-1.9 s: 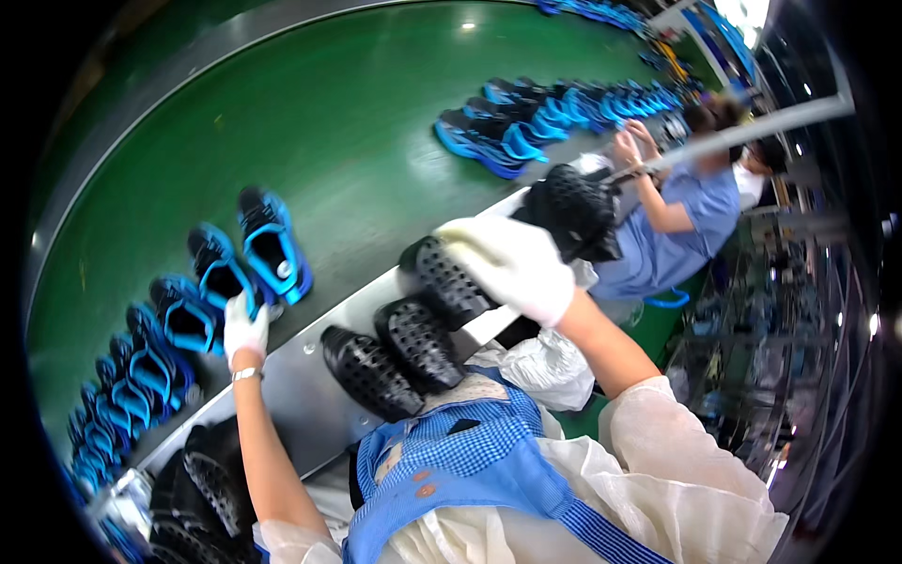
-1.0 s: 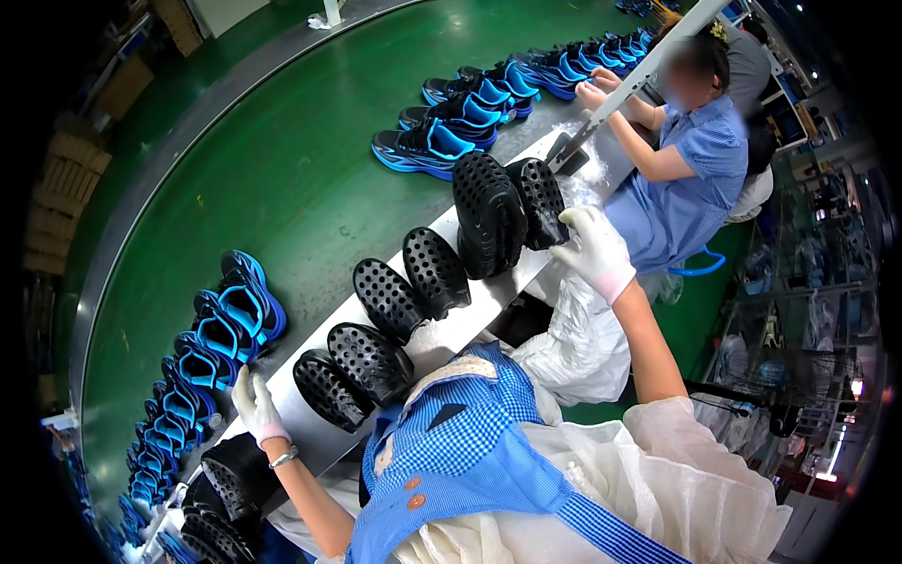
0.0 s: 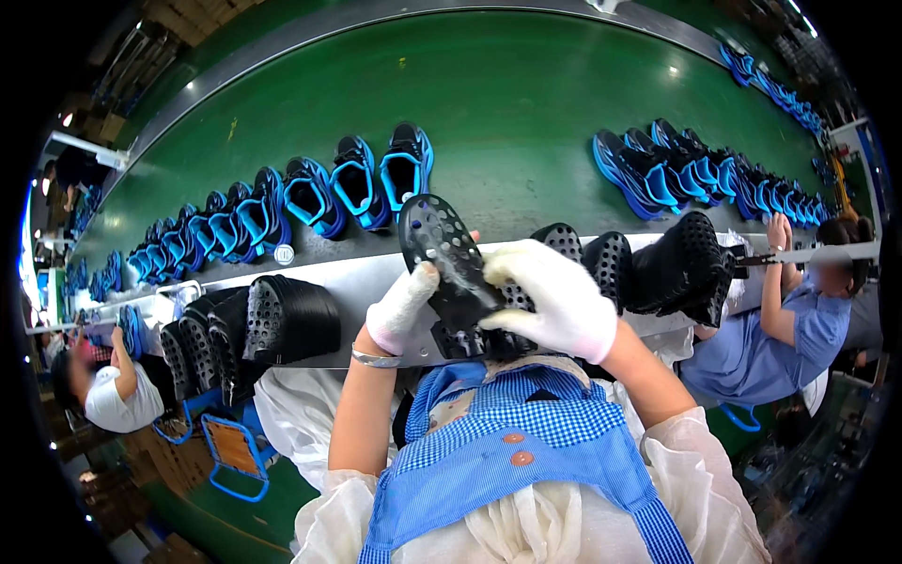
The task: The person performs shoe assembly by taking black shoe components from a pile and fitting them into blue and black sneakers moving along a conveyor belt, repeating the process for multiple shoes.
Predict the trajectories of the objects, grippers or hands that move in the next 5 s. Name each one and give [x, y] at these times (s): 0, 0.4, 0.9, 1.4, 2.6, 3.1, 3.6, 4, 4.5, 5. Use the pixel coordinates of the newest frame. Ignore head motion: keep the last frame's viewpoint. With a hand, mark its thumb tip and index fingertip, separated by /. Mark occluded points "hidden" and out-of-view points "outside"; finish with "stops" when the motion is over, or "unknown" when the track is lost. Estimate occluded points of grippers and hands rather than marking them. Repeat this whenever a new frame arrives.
black and blue sneaker: [406, 166] [406, 166] [408, 160] [418, 163] [412, 176] [409, 181] [411, 177] [409, 173] [397, 181] [383, 180]
black and blue sneaker: [627, 175] [627, 175] [627, 175] [627, 175] [627, 175] [634, 189] [565, 172] [483, 161] stops
black and blue sneaker: [655, 169] [655, 169] [655, 169] [655, 169] [655, 169] [658, 171] [601, 174] [537, 152] [517, 160] [517, 160]
black perforated shoe insert: [448, 264] [389, 231] [424, 197] hidden hidden hidden hidden hidden hidden hidden
left hand: [431, 265]/[472, 239] [389, 241]/[391, 228] [413, 222]/[408, 199] [443, 213]/[439, 210] [433, 217]/[422, 208] [429, 223]/[421, 219] [432, 218]/[424, 213] [433, 219]/[423, 203] [415, 221]/[404, 193] [426, 238]/[418, 216]
right hand: [492, 320]/[498, 276] [413, 267]/[430, 243] [431, 206]/[459, 208] [413, 182]/[432, 187] [507, 141]/[512, 149] [662, 195]/[683, 196] [584, 169]/[593, 175] [508, 179]/[515, 177] [758, 261]/[762, 254] [742, 281]/[752, 262]

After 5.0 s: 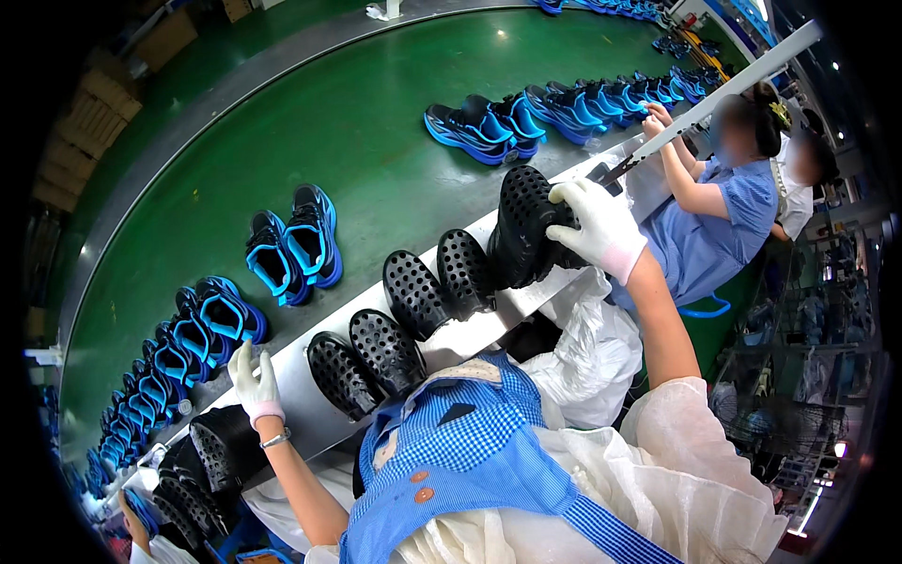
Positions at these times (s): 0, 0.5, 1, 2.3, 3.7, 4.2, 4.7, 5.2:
black and blue sneaker: [275, 259] [275, 259] [275, 259] [255, 261] [256, 285] [246, 294] stops
black perforated shoe insert: [530, 210] [527, 212] [461, 222] [266, 269] hidden hidden hidden hidden
black perforated shoe insert: hidden hidden hidden hidden hidden [596, 209] [611, 206] [358, 292]
left hand: [262, 355]/[248, 340] [270, 365]/[258, 351] [260, 346]/[255, 330] [287, 301]/[276, 289] [286, 308]/[274, 301] [291, 327]/[270, 305] [297, 334]/[282, 319] [322, 322]/[337, 274]
right hand: [555, 232]/[559, 203] [552, 229]/[557, 203] [517, 254]/[514, 215] [270, 270]/[289, 261] [479, 222]/[476, 202] [607, 255]/[617, 228] [624, 251]/[634, 230] [433, 331]/[415, 295]

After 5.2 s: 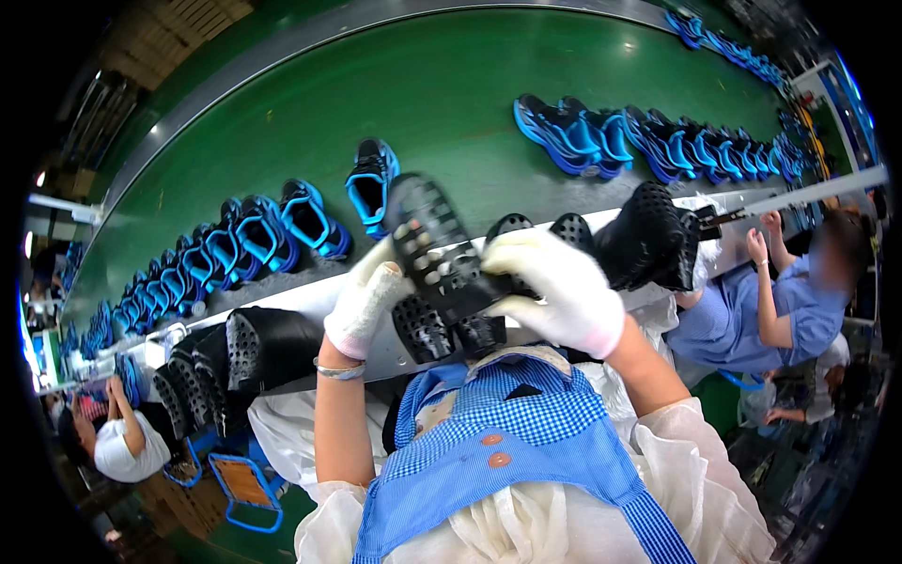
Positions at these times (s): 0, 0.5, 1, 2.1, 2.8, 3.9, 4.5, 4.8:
black and blue sneaker: [372, 183] [372, 183] [373, 177] [382, 182] [382, 192] [354, 197] stops
black and blue sneaker: [552, 135] [552, 135] [552, 135] [552, 135] [547, 148] [406, 167] stops
black and blue sneaker: [595, 135] [595, 135] [595, 135] [595, 135] [584, 139] [451, 163] stops
black perforated shoe insert: [437, 247] [344, 250] [382, 206] hidden hidden hidden hidden hidden
left hand: [390, 265]/[416, 224] [346, 255]/[350, 241] [381, 235]/[376, 217] [412, 231]/[406, 226] [405, 232]/[403, 232] [377, 240]/[366, 216] [400, 262]/[394, 244] [404, 262]/[399, 244]
right hand: [499, 311]/[496, 269] [371, 281]/[393, 260] [391, 199]/[425, 211] [382, 196]/[399, 200] [561, 159]/[574, 157] [716, 245]/[724, 226] [704, 246]/[713, 228] [705, 248]/[713, 227]

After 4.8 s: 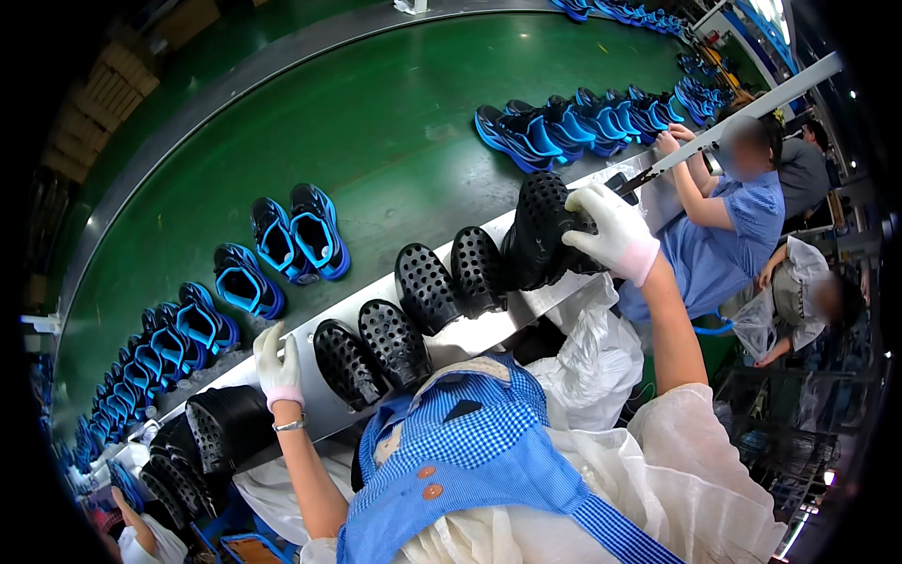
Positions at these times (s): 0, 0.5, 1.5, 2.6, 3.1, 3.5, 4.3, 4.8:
black and blue sneaker: [280, 241] [280, 241] [274, 233] [285, 247] [278, 250] [269, 258] [254, 266] [254, 266]
black perforated shoe insert: [547, 214] [362, 284] [289, 268] hidden hidden hidden hidden hidden
black perforated shoe insert: hidden hidden hidden hidden hidden hidden [609, 214] [636, 206]
left hand: [288, 340]/[280, 325] [293, 315]/[318, 285] [281, 286]/[277, 270] [312, 275]/[312, 282] [307, 277]/[309, 283] [303, 282]/[292, 276] [287, 316]/[277, 301] [299, 323]/[291, 310]
right hand: [571, 237]/[575, 211] [426, 303]/[406, 267] [290, 267]/[314, 257] [288, 256]/[294, 257] [283, 255]/[291, 257] [305, 261]/[312, 254] [612, 260]/[628, 231] [634, 253]/[651, 225]

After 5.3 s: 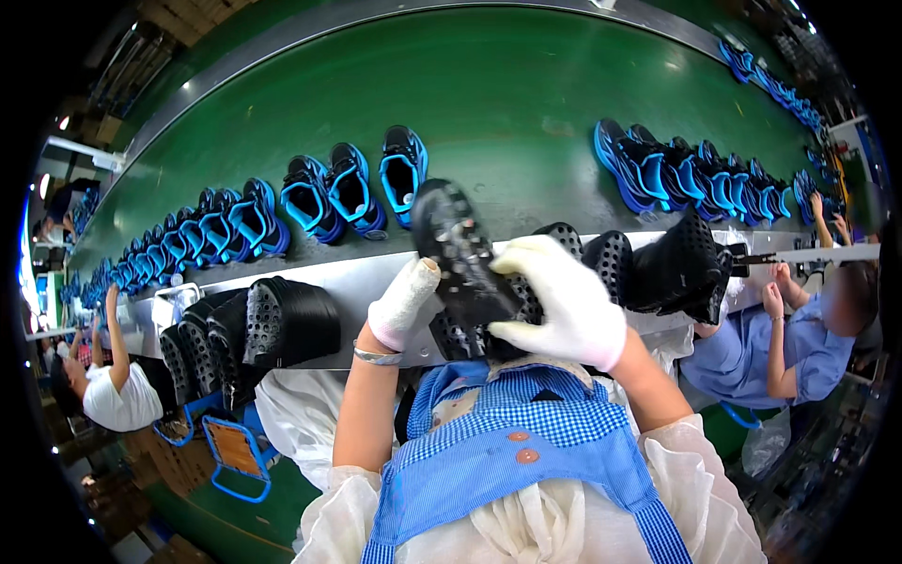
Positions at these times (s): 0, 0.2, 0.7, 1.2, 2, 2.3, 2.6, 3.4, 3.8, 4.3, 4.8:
black and blue sneaker: [403, 171] [403, 171] [403, 171] [399, 163] [402, 167] [398, 167] [403, 176] [395, 182] [399, 178] [384, 180] [366, 178]
black and blue sneaker: [626, 166] [626, 166] [626, 166] [626, 166] [626, 166] [626, 166] [618, 164] [597, 157] [485, 149] [468, 149] [468, 149]
black and blue sneaker: [657, 168] [657, 168] [657, 168] [657, 168] [657, 168] [657, 168] [657, 168] [637, 174] [529, 151] [505, 153] [505, 153]
black perforated shoe insert: [459, 254] [403, 250] [409, 203] [409, 177] hidden hidden hidden hidden hidden hidden hidden
left hand: [427, 265]/[464, 229] [400, 261]/[419, 241] [407, 225]/[402, 207] [436, 216]/[430, 207] [427, 227]/[424, 227] [422, 225]/[415, 219] [424, 220]/[415, 203] [415, 226]/[407, 213] [419, 221]/[409, 207] [404, 224]/[396, 198] [392, 225]/[383, 206]
right hand: [509, 322]/[507, 265] [439, 299]/[438, 253] [418, 219]/[451, 222] [409, 180]/[431, 184] [403, 177]/[406, 186] [395, 189]/[405, 191] [573, 126]/[580, 131] [617, 171]/[625, 173] [504, 161]/[514, 166] [702, 240]/[706, 229] [718, 272]/[731, 258]

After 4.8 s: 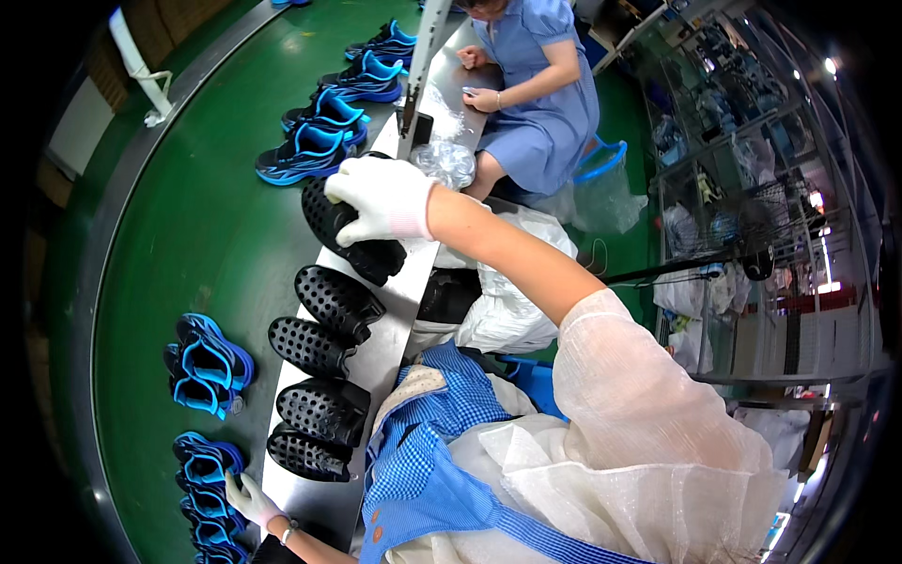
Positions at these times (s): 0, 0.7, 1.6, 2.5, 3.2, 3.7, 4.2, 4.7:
black and blue sneaker: [199, 381] [199, 381] [199, 381] [185, 391] [195, 390] [202, 412] stops
black perforated shoe insert: [330, 214] [330, 210] [238, 469] hidden hidden hidden hidden hidden
left hand: [240, 476]/[225, 472] [252, 467]/[242, 460] [209, 469]/[211, 446] [231, 392]/[226, 390] [248, 386]/[250, 385] [239, 420]/[223, 415] [244, 442]/[225, 439] [251, 440]/[239, 435]
right hand: [346, 237]/[346, 200] [344, 235]/[341, 196] [256, 475]/[239, 441] [200, 390]/[206, 378] [189, 395]/[193, 386] [255, 288]/[247, 270] [431, 198]/[430, 164] [429, 193]/[431, 167]

